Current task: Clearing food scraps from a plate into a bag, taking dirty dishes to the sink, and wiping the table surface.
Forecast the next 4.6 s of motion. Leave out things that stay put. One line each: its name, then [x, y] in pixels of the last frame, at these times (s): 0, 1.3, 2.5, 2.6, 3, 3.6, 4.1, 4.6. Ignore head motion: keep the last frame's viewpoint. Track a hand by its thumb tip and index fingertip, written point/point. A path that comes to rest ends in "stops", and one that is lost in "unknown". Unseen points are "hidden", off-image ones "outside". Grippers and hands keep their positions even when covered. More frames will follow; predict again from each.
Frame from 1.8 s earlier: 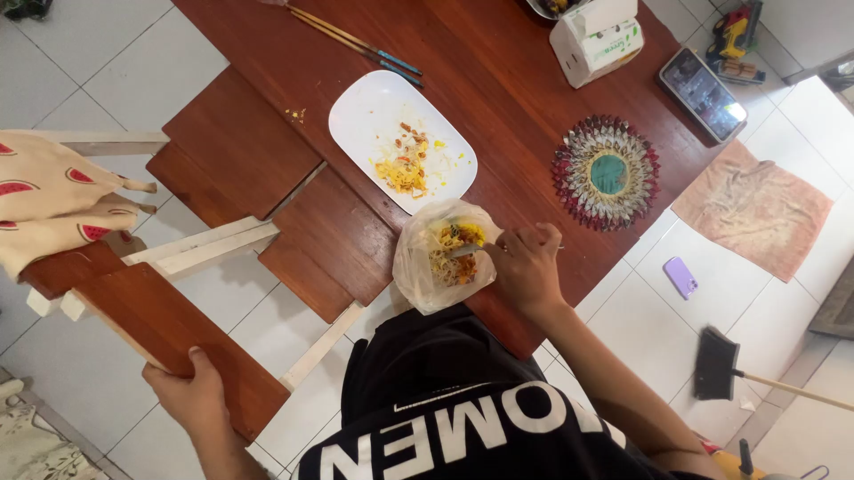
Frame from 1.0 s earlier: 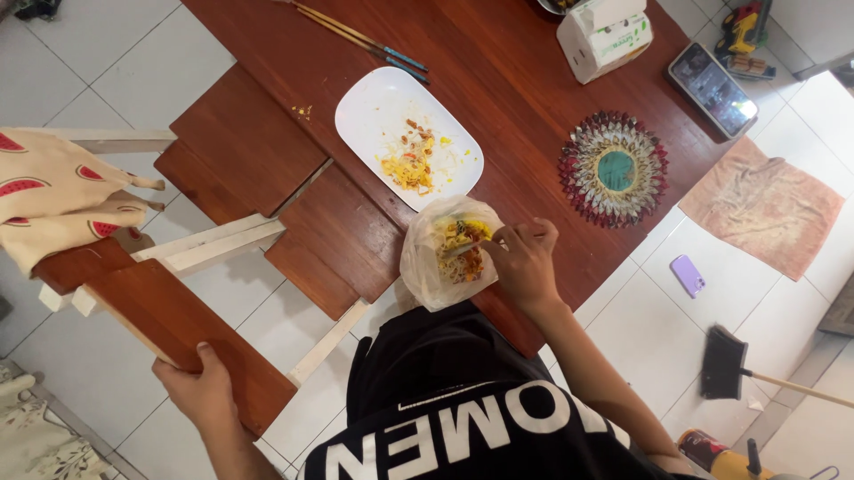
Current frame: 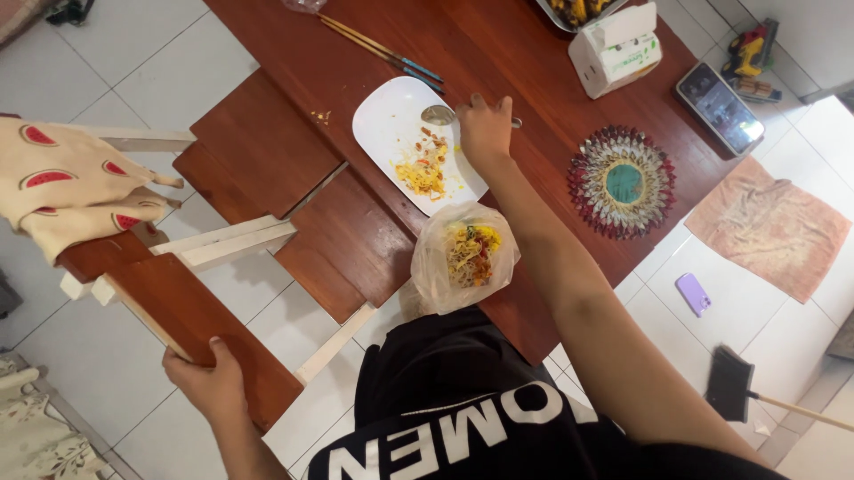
metal spoon: [470, 119] [462, 154] [527, 136] [534, 156] [521, 226] [519, 233] [451, 135] [445, 142]
left hand: [211, 341]/[182, 342] [210, 339]/[185, 339] [211, 341]/[189, 341] [211, 341]/[186, 340] [214, 339]/[191, 339] [213, 337]/[193, 339] [212, 343]/[199, 345] [212, 342]/[207, 355]
right hand: [473, 122]/[465, 123] [415, 199]/[451, 168] [466, 166]/[507, 155] [477, 186]/[507, 171] [479, 271]/[506, 238] [513, 237]/[508, 235] [445, 132]/[436, 135] [441, 152]/[426, 150]

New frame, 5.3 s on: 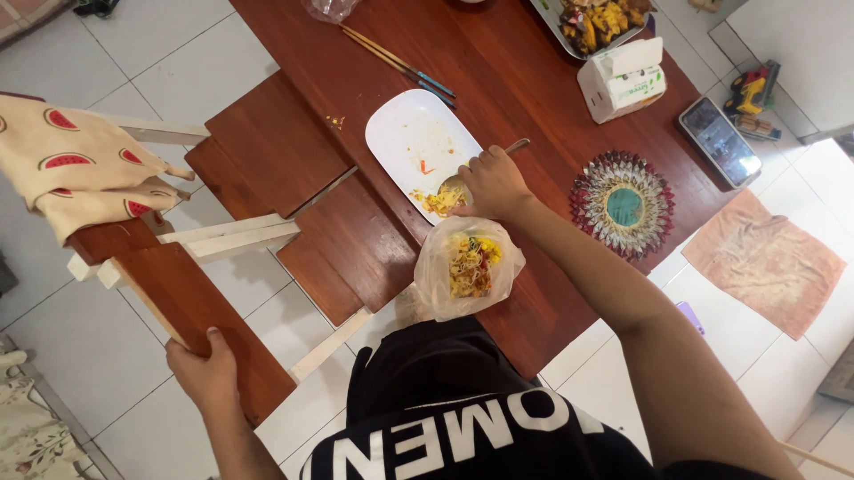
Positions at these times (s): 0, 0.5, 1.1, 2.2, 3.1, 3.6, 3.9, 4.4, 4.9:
metal spoon: [484, 165] [491, 167] [520, 195] [505, 156] [505, 174] [503, 179] [520, 157] [527, 238] [506, 197]
right hand: [448, 216]/[474, 180] [446, 202]/[482, 184] [460, 230]/[504, 222] [500, 161]/[492, 155] [461, 215]/[488, 180] [454, 202]/[489, 194] [463, 182]/[490, 164] [508, 244]/[522, 252] [488, 191]/[493, 204]

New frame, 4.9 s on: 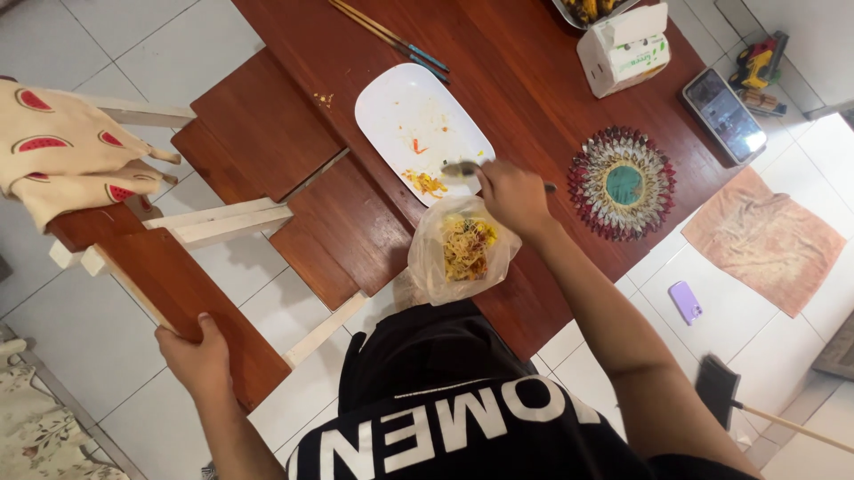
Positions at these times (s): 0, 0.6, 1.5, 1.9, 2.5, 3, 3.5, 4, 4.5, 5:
metal spoon: [498, 177] [443, 105] [445, 108] [424, 95] [450, 132] [426, 125] [485, 150] [483, 172] [484, 163] [467, 128]
left hand: [199, 316]/[190, 327] [207, 319]/[183, 318] [203, 319]/[176, 320] [202, 318]/[173, 319] [196, 321]/[181, 322] stops
right hand: [479, 172]/[484, 185] [433, 114]/[430, 111] [427, 113]/[429, 115] [407, 102]/[408, 104] [436, 148]/[443, 156] [436, 134]/[422, 146] [477, 154]/[469, 158] [471, 175]/[474, 182] [477, 164]/[475, 174] [460, 135]/[449, 141]

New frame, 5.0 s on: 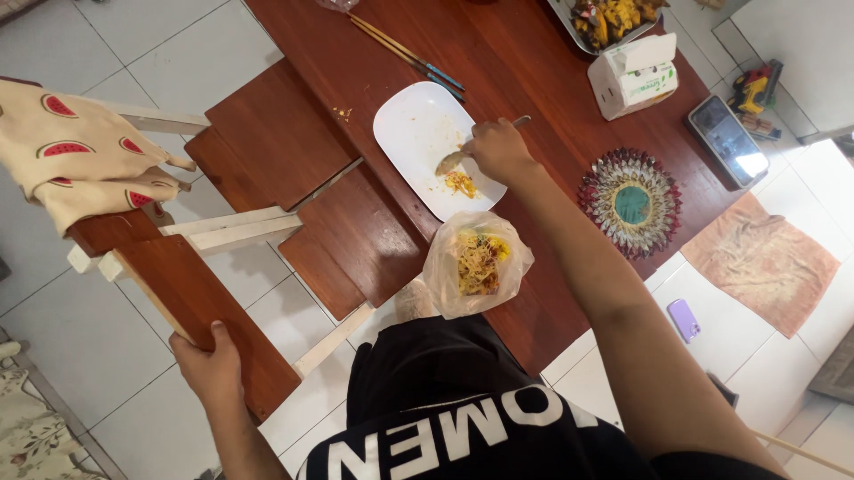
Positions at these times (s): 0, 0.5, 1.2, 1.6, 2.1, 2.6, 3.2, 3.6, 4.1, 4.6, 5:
metal spoon: [482, 143] [516, 156] [516, 168] [515, 172] [523, 168] [534, 226] [530, 217] [502, 164] [497, 176] [500, 175] [533, 219]
right hand: [475, 150]/[463, 155] [515, 163]/[507, 162] [466, 205]/[503, 173] [468, 202]/[510, 193] [469, 185]/[520, 189] [474, 254]/[529, 248] [491, 216]/[510, 215] [455, 206]/[491, 167] [459, 209]/[491, 190] [454, 193]/[496, 195] [481, 247]/[507, 218]

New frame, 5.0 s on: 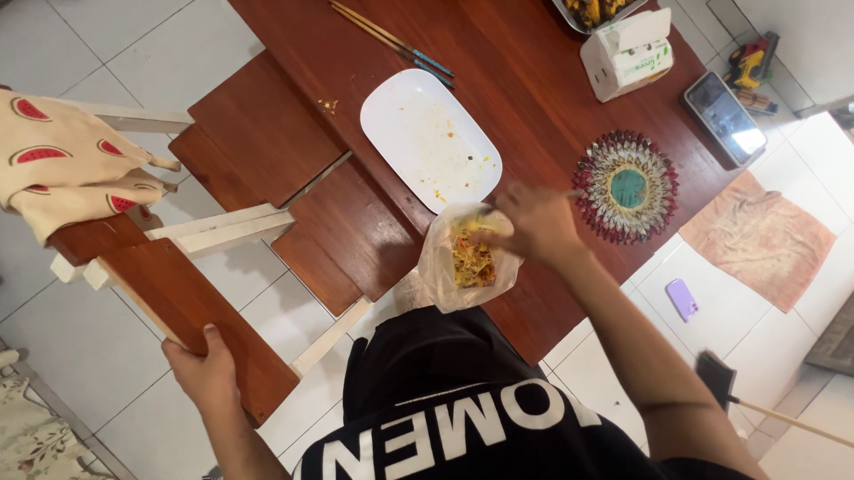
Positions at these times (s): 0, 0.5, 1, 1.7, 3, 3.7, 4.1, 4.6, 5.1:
metal spoon: [526, 209] [536, 168] [523, 154] [511, 173] [503, 175] [467, 142] stops
left hand: [205, 328]/[196, 338] [205, 327]/[195, 334] [202, 329]/[194, 337] [202, 330]/[195, 338] [207, 326]/[194, 334] [209, 330]/[199, 337] [209, 326]/[199, 335] [208, 328]/[196, 334] [205, 324]/[173, 327]
right hand: [474, 240]/[500, 209] [494, 179]/[526, 165] [471, 185]/[513, 153] [466, 198]/[503, 184] [484, 170]/[492, 173] [457, 143]/[449, 138] [511, 192]/[511, 194] [496, 187]/[495, 187] [525, 228]/[521, 228]

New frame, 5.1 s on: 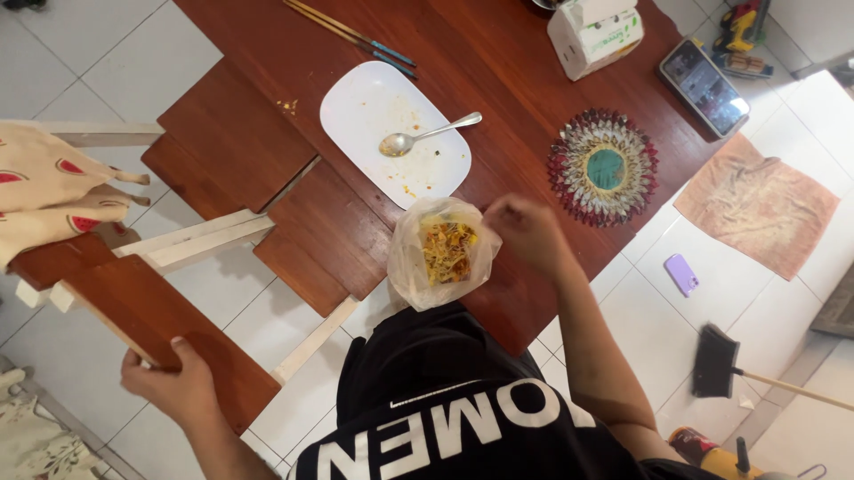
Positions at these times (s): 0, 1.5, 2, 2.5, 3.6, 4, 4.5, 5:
metal spoon: [430, 133] [472, 171] [358, 266] outside outside outside outside outside
left hand: [174, 341]/[141, 347] [369, 362]/[369, 349] outside outside outside outside outside outside
right hand: [490, 221]/[486, 222] [516, 168]/[500, 174] [411, 252]/[392, 256] outside outside outside outside outside

